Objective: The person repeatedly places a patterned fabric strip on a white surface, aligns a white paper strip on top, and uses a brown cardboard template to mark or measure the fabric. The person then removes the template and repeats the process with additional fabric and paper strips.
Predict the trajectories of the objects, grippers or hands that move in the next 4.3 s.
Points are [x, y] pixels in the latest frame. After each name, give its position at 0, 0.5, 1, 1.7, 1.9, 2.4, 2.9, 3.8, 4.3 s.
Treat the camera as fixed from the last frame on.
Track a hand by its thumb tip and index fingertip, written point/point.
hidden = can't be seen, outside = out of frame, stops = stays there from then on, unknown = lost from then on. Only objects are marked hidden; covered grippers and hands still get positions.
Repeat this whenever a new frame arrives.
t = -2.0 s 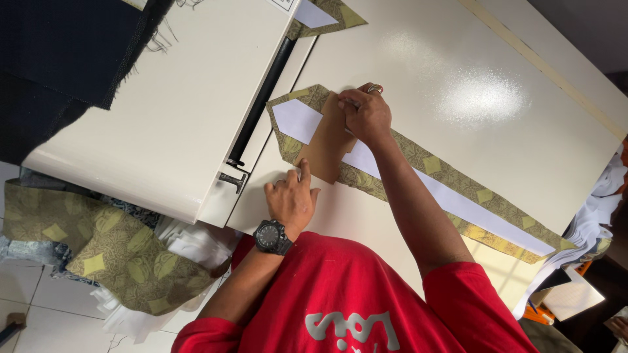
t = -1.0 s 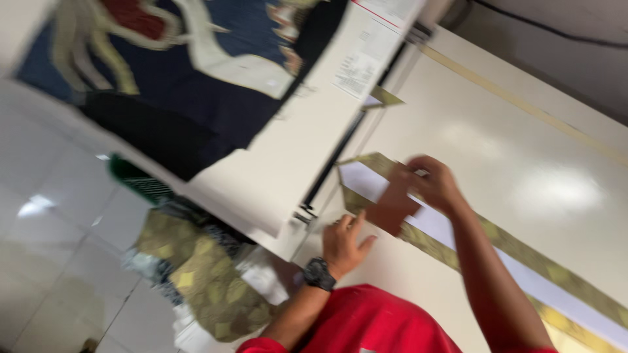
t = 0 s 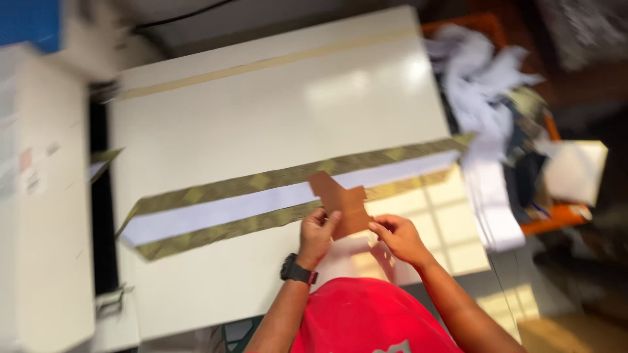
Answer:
brown cardboard template: [342, 205] [400, 173] [407, 170] [405, 168] [405, 167] [403, 169] [403, 168] [404, 166] [399, 164]
left hand: [338, 214]/[338, 215] [395, 199]/[389, 173] [416, 197]/[420, 167] [415, 194]/[415, 168] stops
right hand: [373, 226]/[370, 224] [421, 196]/[417, 195] [428, 196]/[429, 191] [430, 195]/[430, 193] [430, 195]/[430, 194] [429, 195]/[430, 197] [433, 192]/[437, 194] [435, 183]/[429, 176] [429, 183]/[426, 171]

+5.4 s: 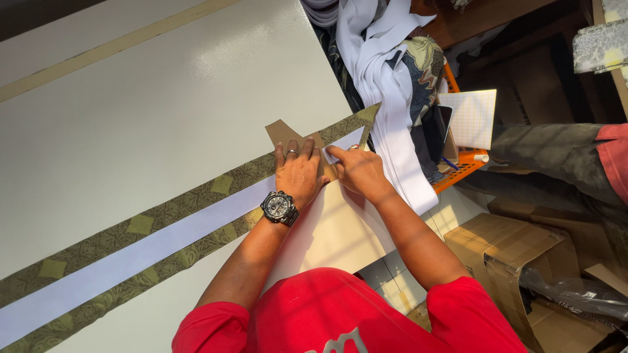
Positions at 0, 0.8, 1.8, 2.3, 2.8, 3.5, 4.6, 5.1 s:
brown cardboard template: [302, 149] [300, 149] [302, 150] [306, 180] [286, 267] stops
olive patterned fabric strip: [201, 194] [201, 194] [201, 194] [201, 194] [174, 196] [163, 154] [12, 142] [12, 142]
white paper strip: [205, 219] [205, 219] [205, 219] [205, 219] [178, 219] [172, 177] [34, 165] [34, 165]
left hand: [326, 181]/[315, 148] [326, 179]/[314, 147] [323, 168]/[317, 144] [237, 213]/[206, 196] [126, 262]/[90, 265] [82, 243]/[43, 248] outside outside
right hand: [339, 164]/[330, 150] [342, 164]/[330, 152] [333, 175]/[349, 170] [352, 193]/[364, 194] [305, 178]/[307, 158] [277, 151]/[283, 125] [293, 177]/[296, 159] [244, 225]/[243, 207]

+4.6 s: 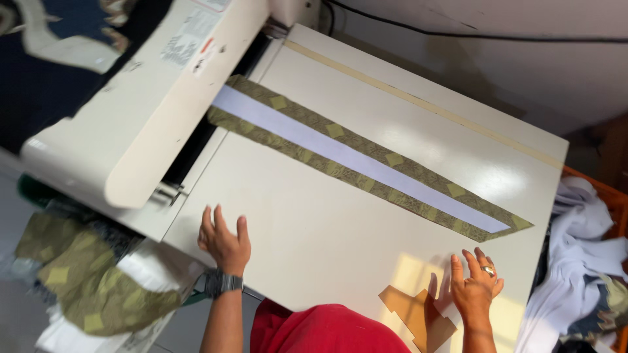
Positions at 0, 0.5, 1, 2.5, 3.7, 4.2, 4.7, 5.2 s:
olive patterned fabric strip: [88, 279] [94, 285] [97, 290] outside [396, 206] [390, 186] [378, 189] [393, 177]
left hand: [244, 219]/[220, 205] [174, 291]/[145, 317] [171, 306]/[160, 319] outside [266, 149]/[263, 142] [310, 172]/[282, 142] [305, 160]/[279, 136] [323, 165]/[298, 138]
right hand: [452, 259]/[461, 252] [403, 250]/[410, 241] [310, 258]/[313, 248] [352, 236]/[348, 203] [544, 256]/[526, 250] [518, 241]/[536, 239] [571, 277]/[586, 274] [478, 239]/[506, 233]

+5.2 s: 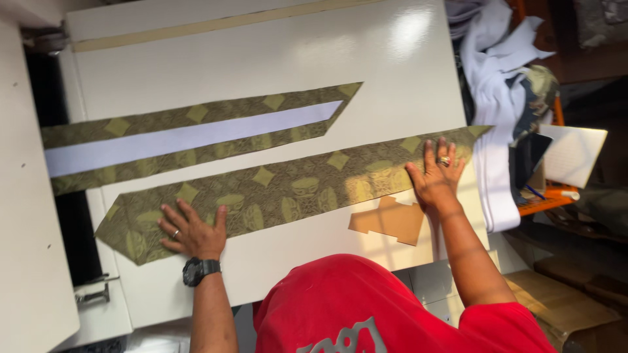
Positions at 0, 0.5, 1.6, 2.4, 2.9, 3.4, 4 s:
white paper strip: hidden hidden [474, 159] [366, 217] [294, 201] stops
left hand: [223, 208]/[177, 200] [214, 215]/[166, 210] [427, 239]/[411, 156] [199, 292]/[194, 286] [108, 255]/[104, 258] [121, 253]/[115, 261] [112, 255]/[104, 267]
right hand: [408, 167]/[429, 140] [500, 176]/[518, 178] [430, 199]/[426, 169] [541, 147]/[533, 134] [447, 149]/[446, 150] [434, 160]/[434, 162] [430, 162]/[433, 164]

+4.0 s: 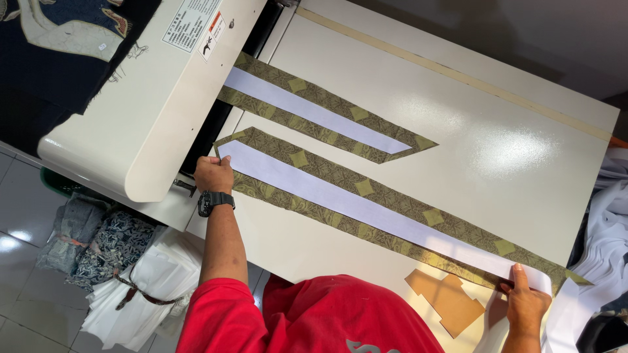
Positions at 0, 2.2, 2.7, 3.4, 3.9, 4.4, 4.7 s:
right hand: [518, 264]/[518, 268] [569, 312]/[586, 314] outside [556, 274]/[564, 286] [554, 273]/[575, 278] [560, 285]/[583, 289] [509, 297]/[523, 302]

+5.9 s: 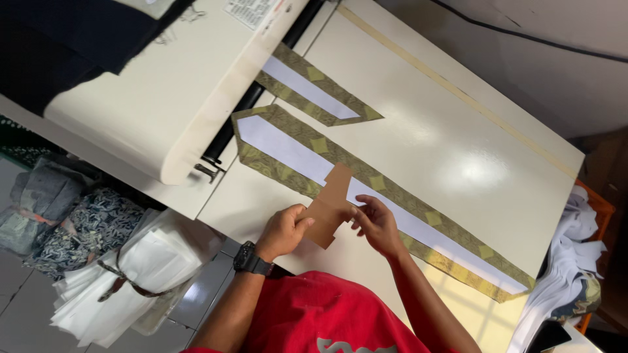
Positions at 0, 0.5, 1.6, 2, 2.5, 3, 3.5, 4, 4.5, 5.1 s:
brown cardboard template: [329, 207] [288, 159] [285, 157] [286, 156] [283, 157] [283, 159] [285, 159] stops
left hand: [312, 220]/[307, 218] [270, 180]/[257, 163] [266, 170]/[257, 159] [266, 171]/[258, 159] [272, 188]/[266, 167] [276, 205]/[263, 175] stops
right hand: [354, 211]/[354, 204] [314, 156]/[314, 156] [306, 154]/[309, 153] [304, 138]/[303, 132] [296, 130]/[290, 122] [297, 132]/[291, 120] [298, 133]/[291, 121] [292, 133]/[286, 127] [298, 129]/[290, 120] [301, 127]/[293, 118]

